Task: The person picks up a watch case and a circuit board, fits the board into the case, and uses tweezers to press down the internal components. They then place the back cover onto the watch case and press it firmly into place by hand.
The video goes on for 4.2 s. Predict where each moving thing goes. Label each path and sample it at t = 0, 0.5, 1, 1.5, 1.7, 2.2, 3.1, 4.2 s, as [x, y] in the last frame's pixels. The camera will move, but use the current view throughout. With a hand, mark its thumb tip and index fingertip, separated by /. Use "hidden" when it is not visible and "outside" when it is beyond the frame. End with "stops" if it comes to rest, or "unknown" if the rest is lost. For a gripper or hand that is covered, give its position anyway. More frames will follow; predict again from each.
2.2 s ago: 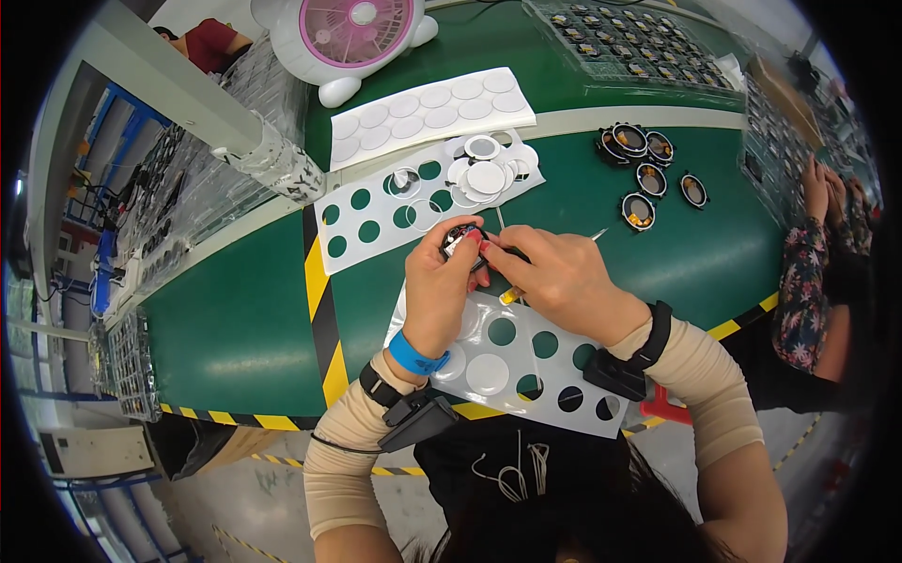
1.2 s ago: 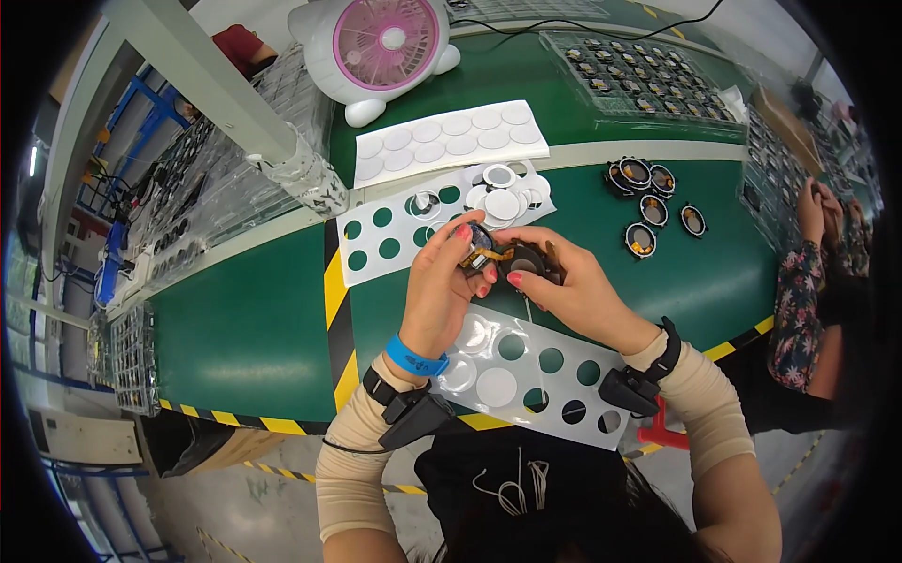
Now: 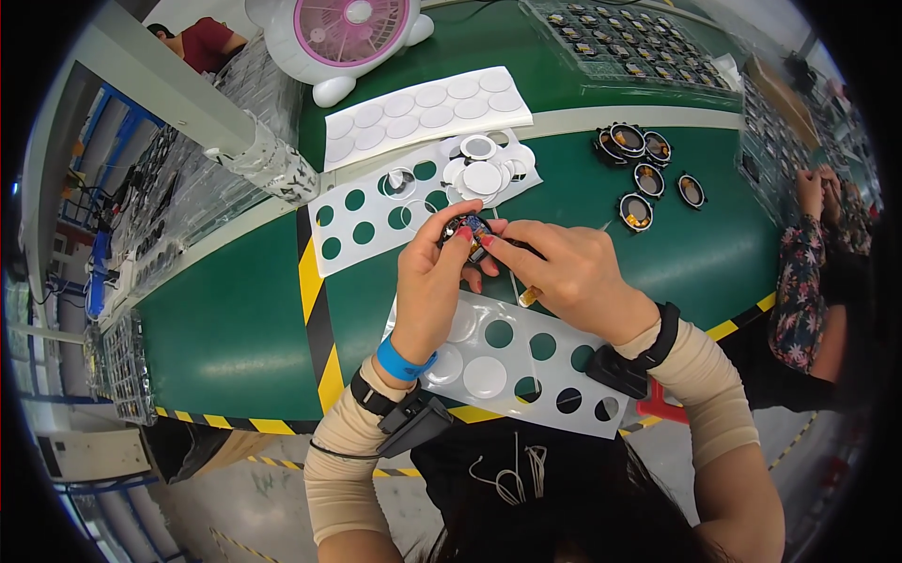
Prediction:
left hand: [462, 232]/[480, 206] [468, 238]/[480, 214] [468, 235]/[481, 212] [451, 230]/[476, 216] [453, 230]/[478, 218] [460, 234]/[480, 217] [474, 244]/[483, 225] [461, 242]/[482, 215]

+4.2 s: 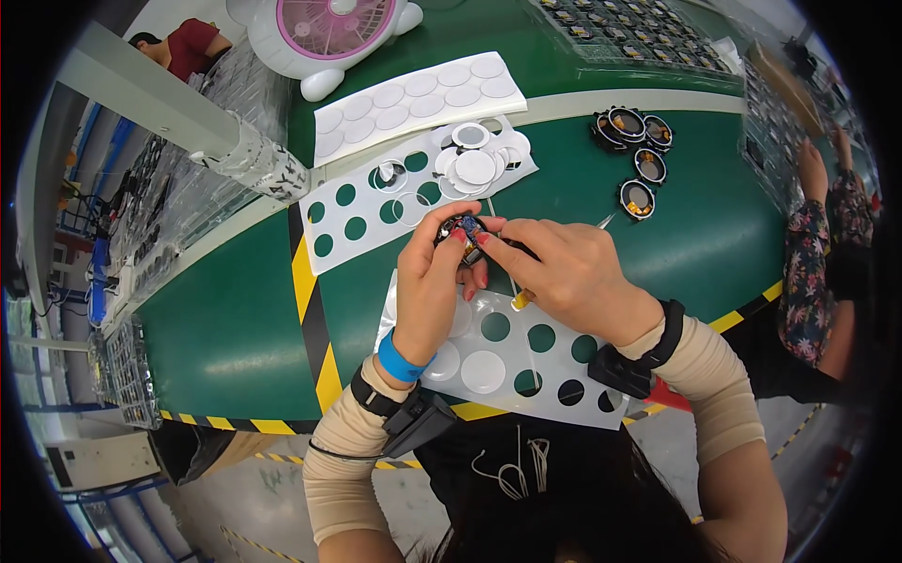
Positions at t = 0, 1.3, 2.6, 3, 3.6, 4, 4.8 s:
round black watch case with screen: hidden [516, 251] [514, 270] [497, 251] [501, 231] [527, 197] [512, 214]
watch back cover with circuit board: [461, 238] [460, 239] [451, 239] [432, 230] [440, 221] [465, 218] [496, 244]
metal tweezers with yellow end: hidden [558, 266] [537, 288] [526, 246] [545, 250] [562, 232] [556, 236]
left hand: [454, 235]/[476, 207] [456, 236]/[477, 211] [463, 230]/[471, 211] [433, 212]/[440, 193] [434, 212]/[441, 173] [492, 252]/[461, 165] [501, 264]/[485, 196]

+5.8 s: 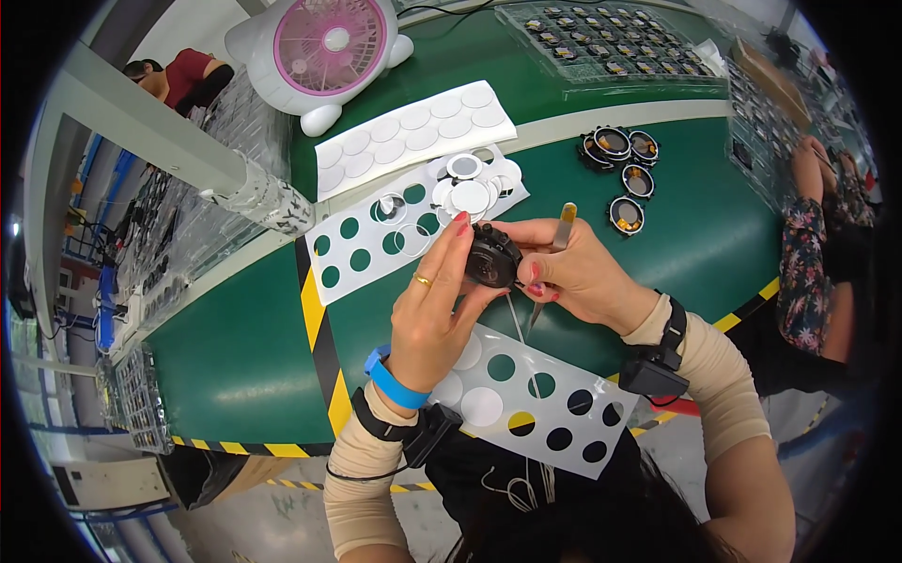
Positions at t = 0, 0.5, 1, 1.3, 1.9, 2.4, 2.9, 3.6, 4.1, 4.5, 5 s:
round black watch case with screen: [495, 255] [493, 257] [493, 256] [490, 259] [492, 272] [493, 276] [489, 267] [498, 273] [510, 291] [489, 262] [485, 261]
watch back cover with circuit board: [486, 263] [485, 264] [486, 261] [483, 265] [484, 278] [487, 281] [483, 272] [492, 277] [504, 294] [486, 265] [485, 265]
metal tweezers with yellow end: [554, 259] [555, 260] [557, 258] [557, 262] [558, 264] [560, 268] [557, 264] [572, 257] [571, 254] [571, 261] [567, 248]
left hand: [494, 286]/[471, 225] [489, 286]/[466, 225] [490, 284]/[467, 225] [482, 283]/[468, 229] [492, 292]/[467, 231] [496, 294]/[469, 232] [499, 290]/[467, 228] [506, 301]/[487, 269] [518, 333]/[494, 289] [493, 293]/[484, 257] [484, 284]/[478, 249]
right hand: [513, 267]/[485, 230] [513, 270]/[486, 239] [514, 268]/[487, 238] [514, 276]/[488, 243] [515, 294]/[485, 254] [511, 298]/[484, 257] [506, 292]/[482, 253] [522, 275]/[488, 235] [525, 276]/[504, 251] [518, 279]/[490, 242] [509, 263]/[500, 230]

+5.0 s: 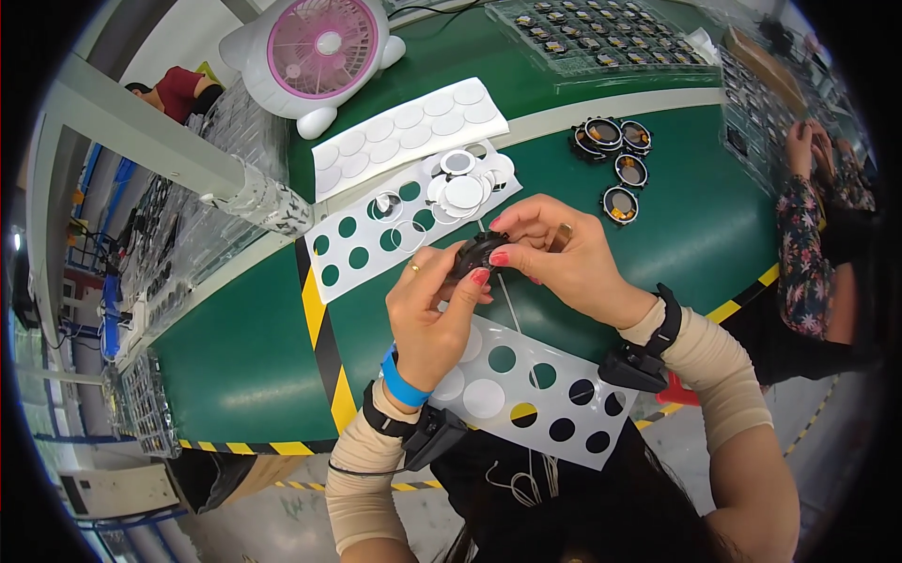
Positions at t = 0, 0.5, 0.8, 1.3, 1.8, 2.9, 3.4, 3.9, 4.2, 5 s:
round black watch case with screen: [479, 255] [478, 250] [479, 248] [484, 258] [487, 254] [548, 229] [550, 221] [484, 232] [482, 241] [471, 249]
metal tweezers with yellow end: [560, 239] [558, 249] [554, 254] [553, 230] [555, 239] [589, 257] [588, 249] [544, 220] [545, 237] hidden
left hand: [480, 277]/[472, 244] [474, 268]/[477, 248] [470, 266]/[476, 246] [454, 258]/[487, 247] [479, 264]/[494, 260] [485, 263]/[496, 252] [487, 264]/[499, 255] [467, 246]/[475, 228] [467, 252]/[472, 243] [454, 253]/[460, 246]
right hand: [503, 256]/[493, 224] [502, 259]/[490, 221] [502, 262]/[485, 223] [506, 247]/[485, 220] [500, 255]/[490, 223] [550, 255]/[550, 216] [555, 255]/[550, 222] [501, 237]/[484, 217] [499, 238]/[480, 210] [499, 248]/[485, 216]

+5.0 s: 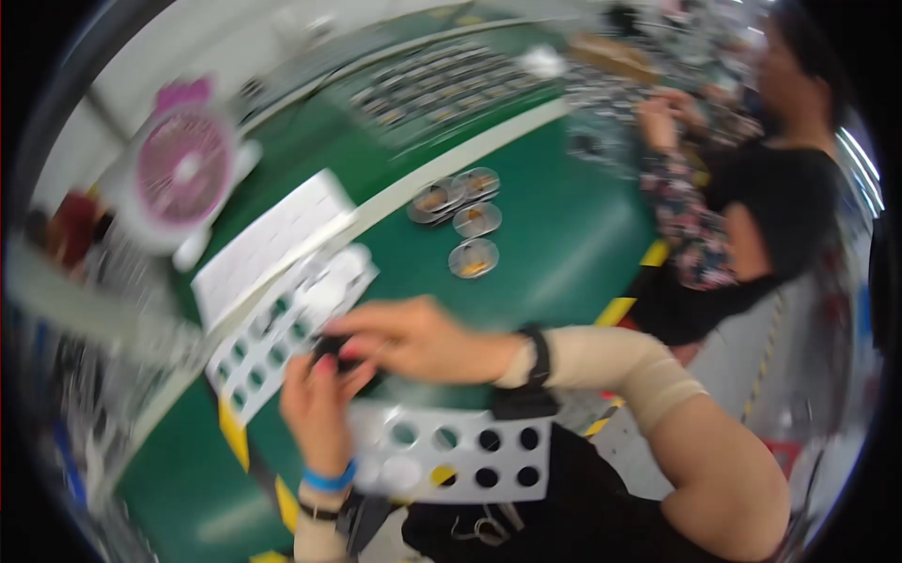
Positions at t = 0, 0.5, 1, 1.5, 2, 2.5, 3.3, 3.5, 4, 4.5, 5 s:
round black watch case with screen: [335, 352] [342, 378] [353, 383] [354, 381] [335, 374] [353, 358] [350, 369] [326, 380] [333, 361] [372, 327] [393, 308]
metal tweezers with yellow end: hidden hidden hidden [390, 349] [395, 343] [400, 336] [403, 340] [404, 340] [405, 342] [426, 334] [445, 326]
left hand: [323, 359]/[329, 349] [317, 367]/[331, 363] [332, 375]/[337, 371] [325, 372]/[332, 364] [307, 373]/[336, 361] [347, 364]/[352, 340] [343, 380]/[340, 355] [317, 389]/[319, 367] [315, 366]/[322, 347] [316, 360]/[316, 333] [325, 353]/[321, 328]
right hand: [356, 346]/[334, 321] [366, 351]/[365, 344] [377, 363]/[395, 359] [368, 355]/[390, 348] [353, 362]/[337, 350] [364, 355]/[348, 330] [368, 376]/[339, 350] [352, 392]/[322, 362] [356, 388]/[348, 357] [384, 361]/[377, 317] [406, 339]/[394, 301]

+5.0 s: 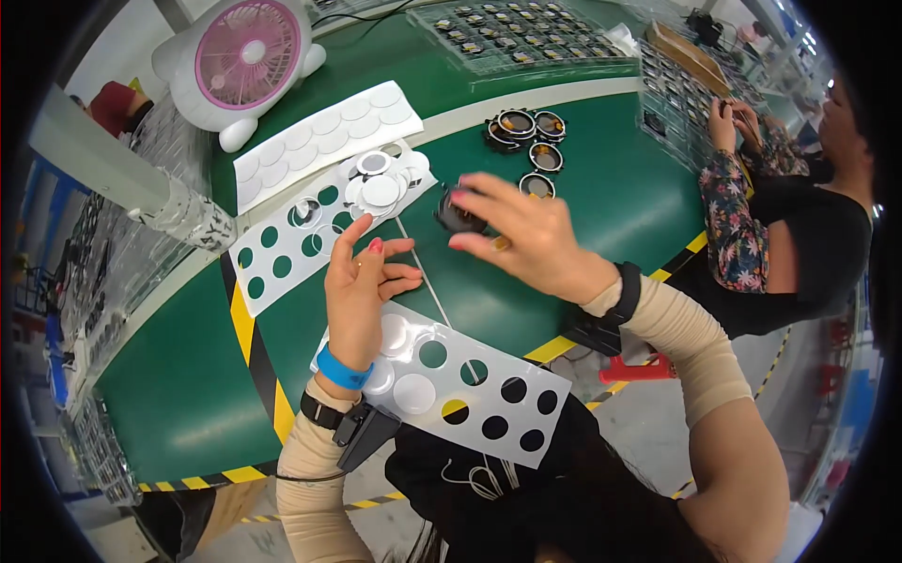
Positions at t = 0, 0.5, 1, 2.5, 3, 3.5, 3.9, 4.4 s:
round black watch case with screen: [461, 210] [400, 255] [400, 268] [396, 256] [393, 255] [404, 271] [417, 278] [420, 281]
metal tweezers with yellow end: [513, 236] [468, 229] hidden [459, 221] stops
left hand: [375, 242]/[373, 220] [376, 237]/[401, 215] [377, 245]/[414, 232] [394, 257]/[401, 252] [387, 255]/[396, 252] [388, 259]/[411, 261] [413, 268]/[421, 270] [411, 270]/[425, 271]
right hand: [465, 245]/[465, 203] [426, 262]/[402, 232] [416, 272]/[393, 237] [422, 257]/[402, 221] [419, 259]/[400, 227] [438, 238]/[436, 238] [437, 258]/[460, 258] [442, 267]/[462, 270]

